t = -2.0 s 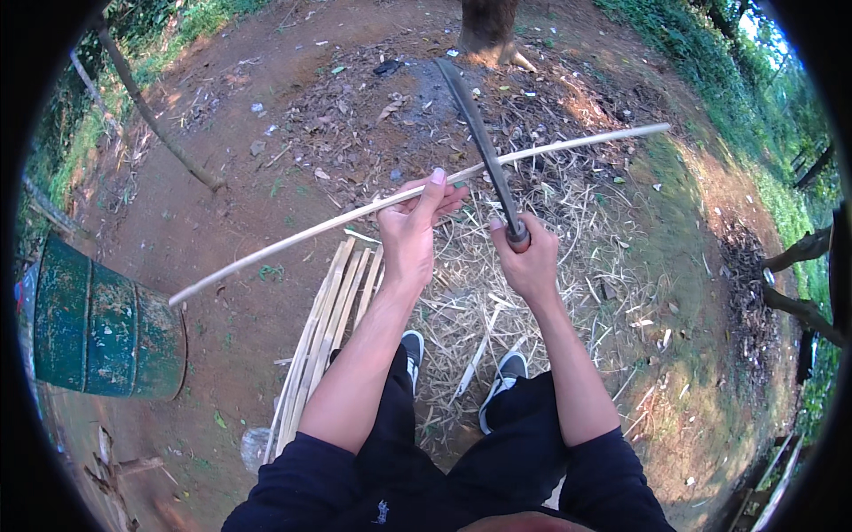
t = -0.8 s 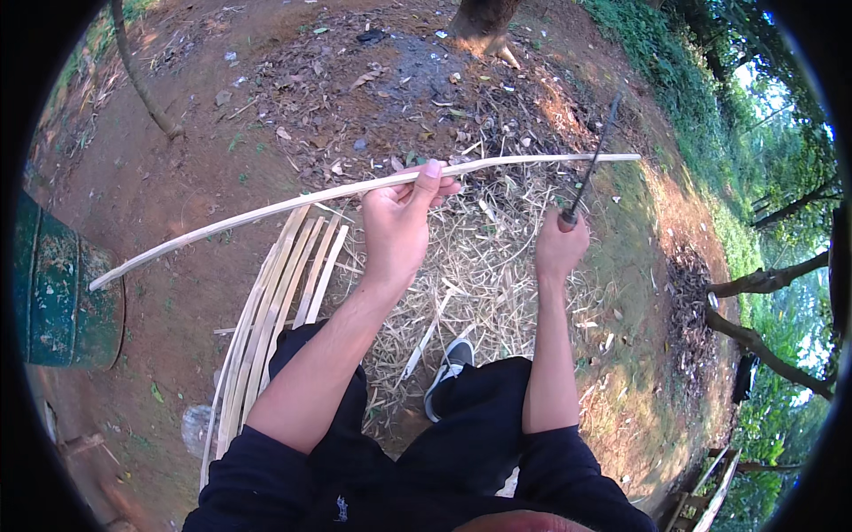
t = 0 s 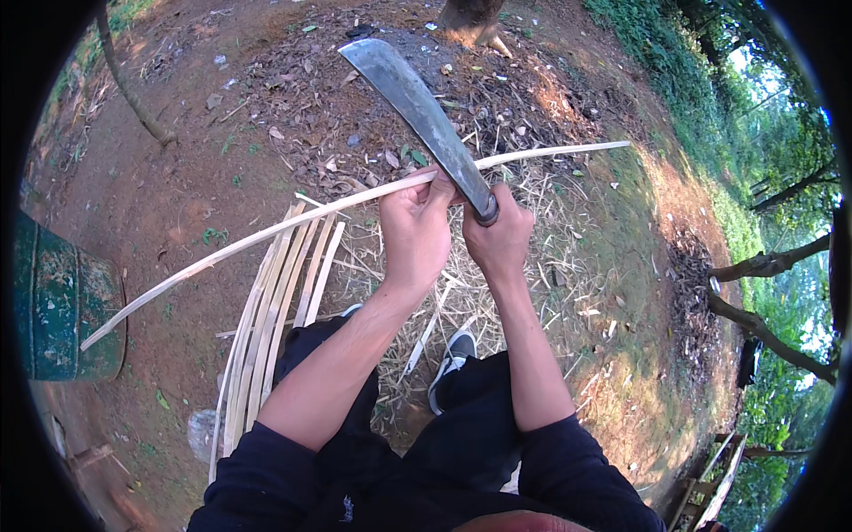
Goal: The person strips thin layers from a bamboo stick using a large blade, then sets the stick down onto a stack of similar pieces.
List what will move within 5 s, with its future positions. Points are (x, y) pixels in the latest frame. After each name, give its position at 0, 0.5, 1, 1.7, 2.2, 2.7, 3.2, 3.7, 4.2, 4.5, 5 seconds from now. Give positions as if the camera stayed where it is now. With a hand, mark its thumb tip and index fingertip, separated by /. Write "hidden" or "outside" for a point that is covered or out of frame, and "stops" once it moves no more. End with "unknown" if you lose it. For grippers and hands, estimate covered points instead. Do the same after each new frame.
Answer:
long thin bamboo strip: (379, 192) (338, 184) (369, 192) (340, 182) (378, 188) (370, 190) (366, 183) (357, 182) (349, 184) (335, 183) (328, 183)
large steel machete: (427, 122) (589, 143) (415, 118) (587, 143) (450, 114) (527, 128) (564, 139) (527, 129) (459, 138) (515, 136) (533, 139)
left hand: (449, 167)/(460, 166) (411, 153)/(420, 147) (436, 167)/(444, 162) (401, 152)/(414, 150) (427, 157)/(445, 154) (435, 164)/(448, 158) (421, 163)/(425, 159) (407, 154)/(411, 155) (397, 150)/(402, 159) (391, 144)/(396, 154) (381, 146)/(385, 151)
right hand: (470, 203)/(486, 205) (547, 194)/(548, 207) (451, 203)/(466, 207) (555, 198)/(555, 207) (466, 203)/(481, 206) (512, 197)/(517, 210) (542, 200)/(543, 210) (521, 196)/(526, 205) (493, 201)/(503, 208) (517, 202)/(522, 207) (526, 203)/(530, 212)

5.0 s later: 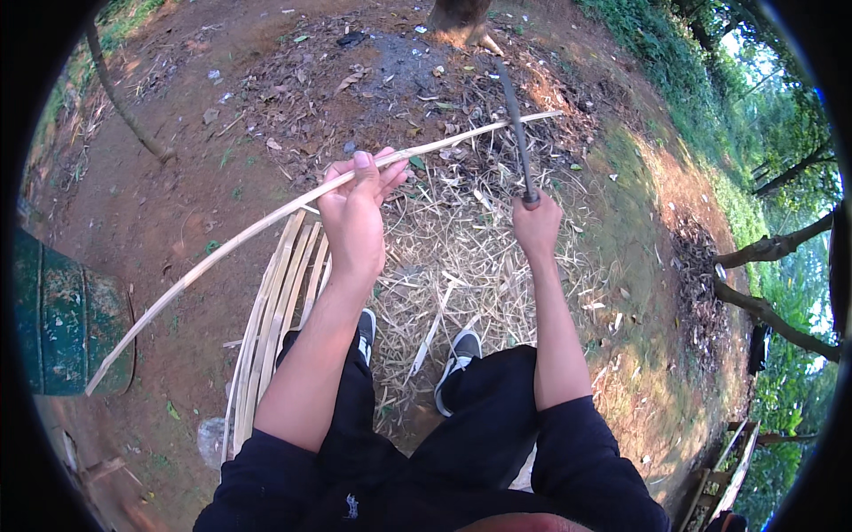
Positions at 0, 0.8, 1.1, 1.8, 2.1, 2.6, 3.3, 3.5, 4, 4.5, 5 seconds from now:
long thin bamboo strip: (315, 193) (348, 190) (325, 180) (328, 204) (286, 179) (313, 183) (325, 180) (311, 186) (330, 174) (274, 148) (371, 106)
large steel machete: (519, 136) (470, 140) (545, 150) (471, 144) (522, 154) (477, 133) (474, 122) (462, 135) (422, 137) (587, 144) (491, 128)
left hand: (364, 153)/(369, 158) (389, 161)/(396, 160) (362, 152)/(367, 154) (398, 164)/(402, 166) (362, 145)/(369, 151) (384, 151)/(386, 157) (364, 154)/(371, 160) (360, 152)/(368, 155) (353, 150)/(363, 154) (339, 139)/(340, 149) (351, 138)/(354, 128)
right hand: (516, 199)/(521, 209) (496, 202)/(504, 208) (534, 207)/(536, 215) (495, 207)/(500, 212) (520, 208)/(522, 213) (477, 201)/(483, 211) (483, 196)/(492, 204) (492, 192)/(501, 203) (467, 194)/(477, 202) (549, 194)/(549, 206) (495, 190)/(505, 204)

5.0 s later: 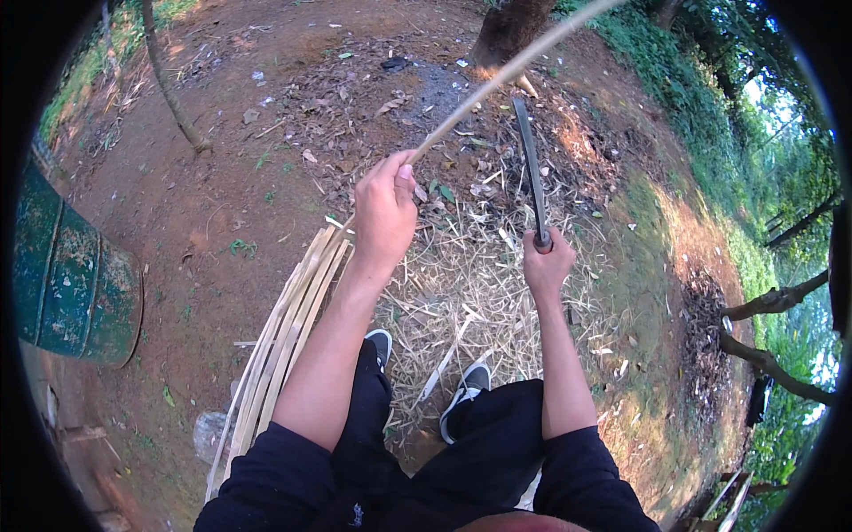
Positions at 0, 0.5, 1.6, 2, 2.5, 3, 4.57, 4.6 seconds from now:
long thin bamboo strip: (433, 138) (486, 218) (471, 229) (469, 236) (469, 229) (473, 232) (451, 231) (453, 231)
large steel machete: (532, 173) (452, 175) (434, 180) (457, 177) (605, 190) (452, 171) (617, 199) (614, 195)
left hand: (411, 165)/(414, 156) (473, 218)/(468, 225) (476, 226)/(487, 217) (475, 237)/(483, 236) (465, 232)/(467, 234) (477, 232)/(476, 234) (439, 236)/(437, 233) (439, 237)/(437, 233)
right hand: (530, 231)/(537, 245) (485, 238)/(496, 247) (483, 243)/(491, 247) (496, 245)/(505, 251) (569, 243)/(570, 254) (492, 241)/(501, 248) (580, 244)/(579, 254) (579, 243)/(577, 254)

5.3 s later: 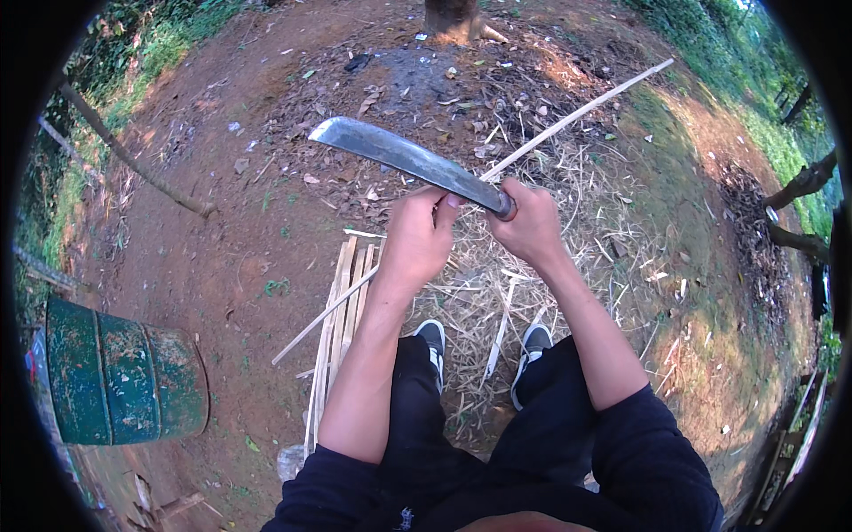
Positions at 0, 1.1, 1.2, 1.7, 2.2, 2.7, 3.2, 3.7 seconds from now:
long thin bamboo strip: (463, 193) (458, 194) (459, 189) (436, 204) (457, 195) (451, 198) (448, 193) (490, 184)
large steel machete: (414, 161) (410, 165) (414, 165) (559, 118) (398, 163) (488, 121) (571, 112) (456, 136)
left hand: (456, 196)/(455, 199) (454, 200)/(454, 194) (447, 198)/(448, 190) (428, 208)/(428, 203) (452, 200)/(455, 194) (445, 207)/(445, 199) (443, 202)/(442, 195) (486, 195)/(489, 179)
right hand: (495, 209)/(505, 205) (496, 208)/(504, 207) (501, 206)/(509, 205) (563, 182)/(564, 187) (483, 208)/(491, 203) (523, 191)/(531, 194) (574, 176)/(577, 184) (520, 198)/(529, 200)

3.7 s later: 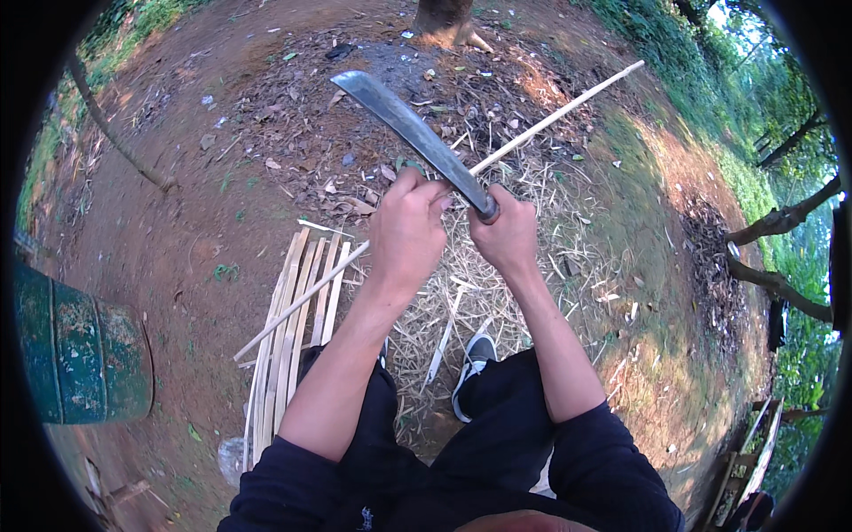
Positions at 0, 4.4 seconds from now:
long thin bamboo strip: (446, 190) (494, 205)
large steel machete: (419, 138) (537, 138)
left hand: (441, 201)/(445, 185) (273, 265)/(286, 193)
right hand: (476, 207)/(484, 210) (500, 189)/(498, 204)

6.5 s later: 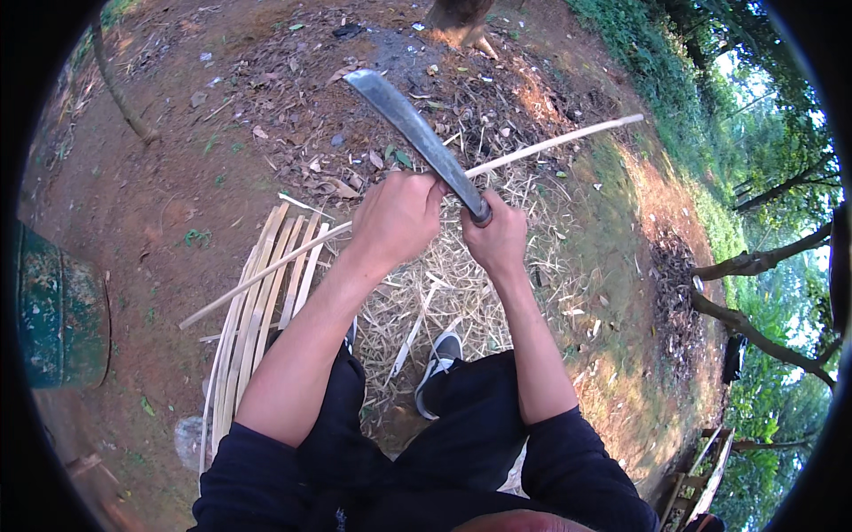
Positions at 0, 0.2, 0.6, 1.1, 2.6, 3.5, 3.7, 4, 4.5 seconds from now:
long thin bamboo strip: (433, 185) (423, 187) (405, 192) (399, 180) (368, 192) (367, 198) (382, 201) (376, 197) (389, 200)
large steel machete: (425, 140) (435, 139) (472, 134) (459, 124) (539, 142) (467, 141) (393, 169) (444, 158) (470, 141)
left hand: (440, 188)/(434, 199) (436, 184)/(430, 196) (420, 185)/(415, 192) (405, 179)/(402, 189) (370, 193)/(366, 197) (368, 192)/(353, 216) (378, 194)/(359, 223) (381, 188)/(355, 220) (387, 194)/(366, 221)
right hand: (471, 209)/(482, 210) (487, 205)/(496, 209) (486, 205)/(493, 216) (487, 197)/(493, 203) (528, 203)/(532, 208) (492, 208)/(498, 214) (466, 213)/(474, 214) (500, 208)/(507, 210) (490, 205)/(499, 212)

